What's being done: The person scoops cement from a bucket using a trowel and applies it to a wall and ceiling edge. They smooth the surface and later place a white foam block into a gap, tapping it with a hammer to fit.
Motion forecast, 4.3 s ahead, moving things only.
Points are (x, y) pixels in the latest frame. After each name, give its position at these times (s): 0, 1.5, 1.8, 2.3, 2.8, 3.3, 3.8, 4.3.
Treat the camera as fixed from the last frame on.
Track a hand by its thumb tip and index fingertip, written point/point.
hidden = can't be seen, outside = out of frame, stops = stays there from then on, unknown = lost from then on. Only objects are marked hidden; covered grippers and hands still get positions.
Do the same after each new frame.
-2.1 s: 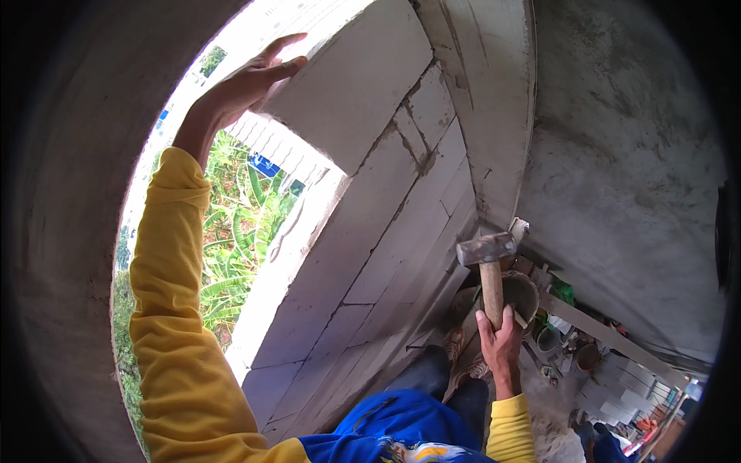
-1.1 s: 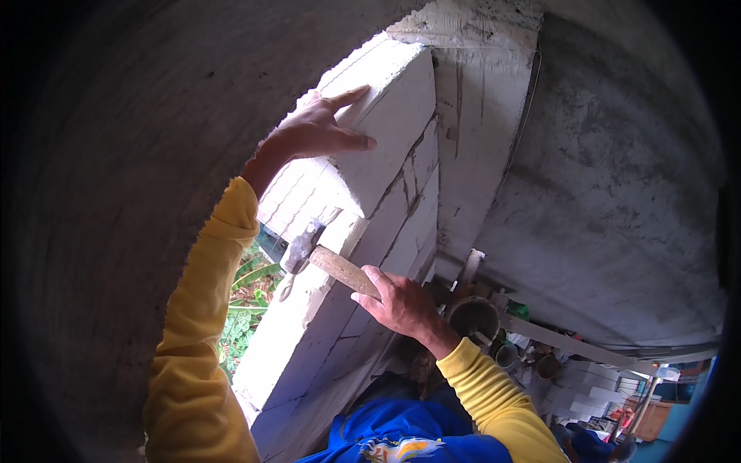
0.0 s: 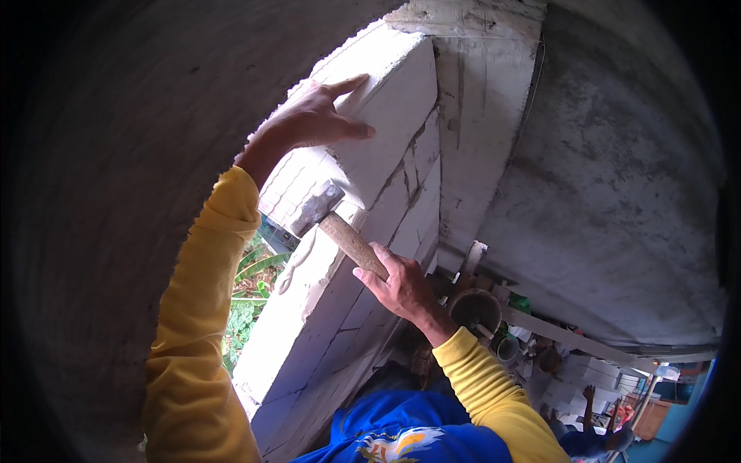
small sledgehammer with wooden handle: (339, 230) (387, 286) (408, 303) (421, 310) (340, 283) (396, 327) (415, 295) (361, 255)
left hand: (369, 134)/(362, 79) (380, 129)/(365, 79) (354, 79)/(343, 72) (362, 109)/(346, 84) (365, 103)/(351, 80) (348, 17)/(361, 29) (367, 16)/(366, 33) (400, 94)/(385, 49)
right hand: (360, 268)/(372, 244) (390, 321)/(396, 307) (407, 335)/(414, 329) (418, 342)/(431, 342) (364, 314)/(374, 286) (409, 359)/(420, 340) (421, 329)/(433, 318) (383, 284)/(392, 257)

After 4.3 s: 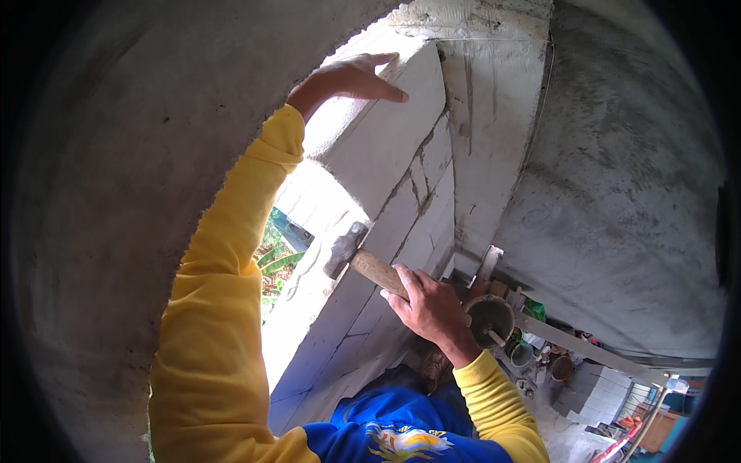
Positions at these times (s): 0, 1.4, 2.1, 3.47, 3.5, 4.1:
small sledgehammer with wooden handle: (367, 265) (342, 238) (379, 330) (462, 378) (462, 372) (462, 347)
left hand: (406, 102)/(391, 55) (401, 97)/(393, 56) (404, 97)/(395, 53) (414, 422)/(404, 401) (415, 426)/(403, 405) (423, 426)/(410, 407)
right hand: (388, 295)/(399, 267) (363, 274)/(375, 243) (390, 358)/(404, 339) (458, 390)/(465, 387) (459, 386)/(466, 383) (477, 345)/(477, 344)

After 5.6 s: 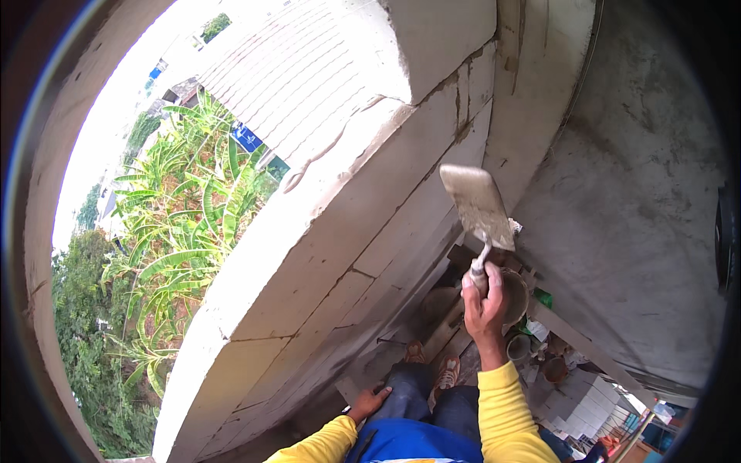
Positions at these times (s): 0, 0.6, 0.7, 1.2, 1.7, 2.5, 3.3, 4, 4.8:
metal trowel with wooden handle: (480, 222) (323, 259) (324, 289) (272, 324) (378, 336) (478, 121) (445, 149) (310, 260) (313, 204)
left hand: (391, 389)/(383, 383) (325, 419)/(324, 418) (324, 420)/(325, 420) (316, 421)/(317, 419) (314, 439)/(318, 441) (329, 416)/(327, 414) (334, 408)/(330, 404) (313, 426)/(313, 424) (348, 427)/(348, 425)
right hand: (465, 282)/(479, 264) (332, 299)/(336, 285) (337, 326)/(339, 312) (287, 381)/(287, 378) (367, 373)/(375, 373) (478, 136)/(466, 144) (441, 180)/(436, 187) (355, 313)/(371, 285) (359, 240)/(360, 206)

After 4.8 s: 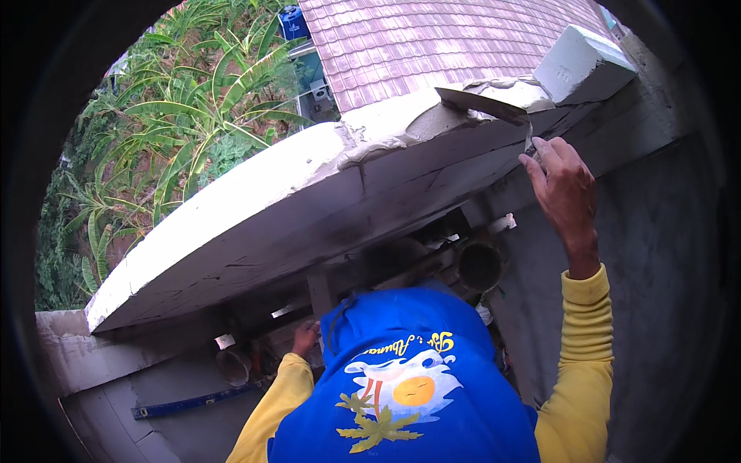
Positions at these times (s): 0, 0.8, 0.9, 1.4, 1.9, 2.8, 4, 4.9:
metal trowel with wooden handle: (500, 112) (495, 100) (524, 92) (502, 283) (481, 268) (513, 251) (459, 99) (359, 177)
left hand: (319, 322)/(315, 320) (305, 325)/(304, 325) (303, 322)/(301, 320) (346, 336)/(336, 339) (366, 356)/(337, 320) (346, 311)/(329, 302) (313, 321)/(309, 320) (280, 333)/(279, 331)
right hand: (530, 153)/(539, 137) (523, 133)/(525, 114) (543, 136)/(553, 121) (494, 293)/(496, 300) (479, 272)/(478, 275) (511, 279)/(509, 280) (534, 126)/(528, 105) (347, 231)/(365, 214)

